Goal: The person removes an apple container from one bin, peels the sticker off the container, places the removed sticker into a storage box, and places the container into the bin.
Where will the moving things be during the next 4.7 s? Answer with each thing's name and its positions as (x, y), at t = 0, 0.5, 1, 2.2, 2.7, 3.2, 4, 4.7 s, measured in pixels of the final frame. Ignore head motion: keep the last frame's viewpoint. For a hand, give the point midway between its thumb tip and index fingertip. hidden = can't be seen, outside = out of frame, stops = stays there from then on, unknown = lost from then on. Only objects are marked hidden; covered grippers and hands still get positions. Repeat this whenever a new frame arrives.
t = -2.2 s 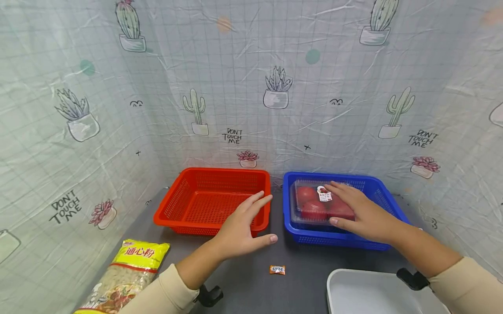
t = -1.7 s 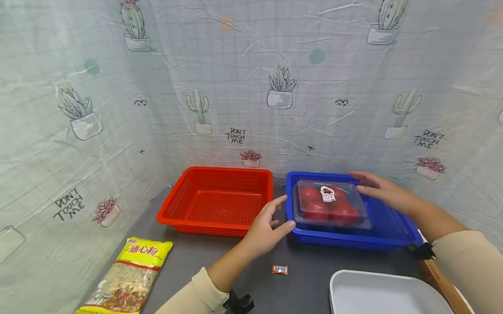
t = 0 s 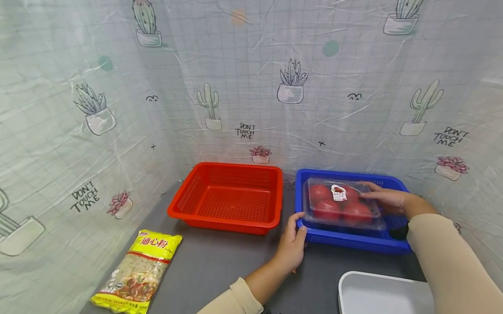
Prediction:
clear plastic container of red fruit: (342, 202) (342, 203) (344, 196) (346, 181) (294, 209) (243, 235) (214, 274) (217, 276)
white and red label sticker: (339, 193) (338, 193) (337, 187) (341, 162) (291, 191) (242, 218) (212, 259) (215, 262)
right hand: (359, 189) (359, 187) (362, 177) (378, 157) (329, 183) (281, 207) (247, 250) (248, 245)

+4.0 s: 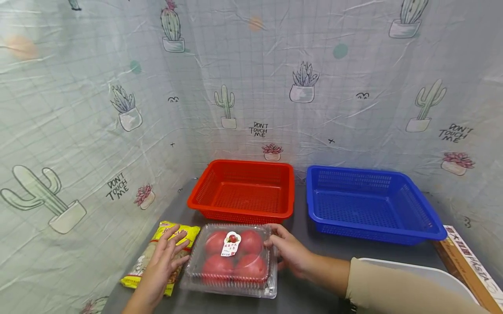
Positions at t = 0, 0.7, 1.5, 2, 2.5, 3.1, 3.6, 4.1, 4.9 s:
white and red label sticker: (231, 244) (234, 247) (235, 250) (235, 250) (235, 250) (258, 238) (334, 250) (398, 287) (393, 300)
left hand: (175, 232) (197, 240) (214, 251) stops
right hand: (263, 237) (264, 233) (229, 250) (231, 247) (233, 240) (257, 223) (330, 238) (393, 270) (396, 299)

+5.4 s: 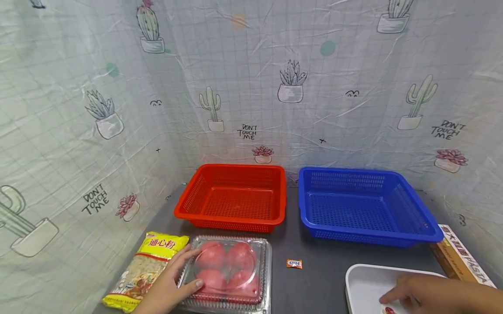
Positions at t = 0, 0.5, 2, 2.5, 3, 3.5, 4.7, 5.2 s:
clear plastic container of red fruit: (227, 272) (227, 272) (227, 272) (227, 272) (225, 273) (226, 274) (234, 195) (228, 175)
left hand: (200, 265) (199, 266) (171, 234) (170, 221) (177, 209) (184, 207) stops
right hand: (389, 310) (373, 289) (270, 241) (256, 243) (249, 247) (252, 246) (261, 168) (250, 157)

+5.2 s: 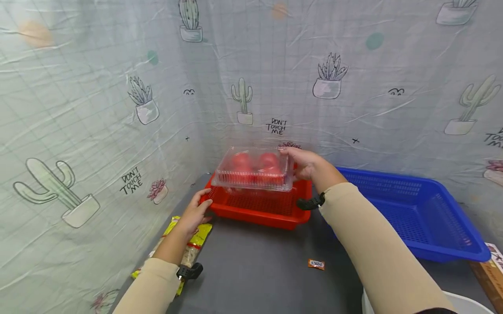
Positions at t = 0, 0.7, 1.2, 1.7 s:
clear plastic container of red fruit: (255, 169) (249, 183) (250, 185) hidden
right hand: (279, 153) (270, 168) (270, 169) unknown

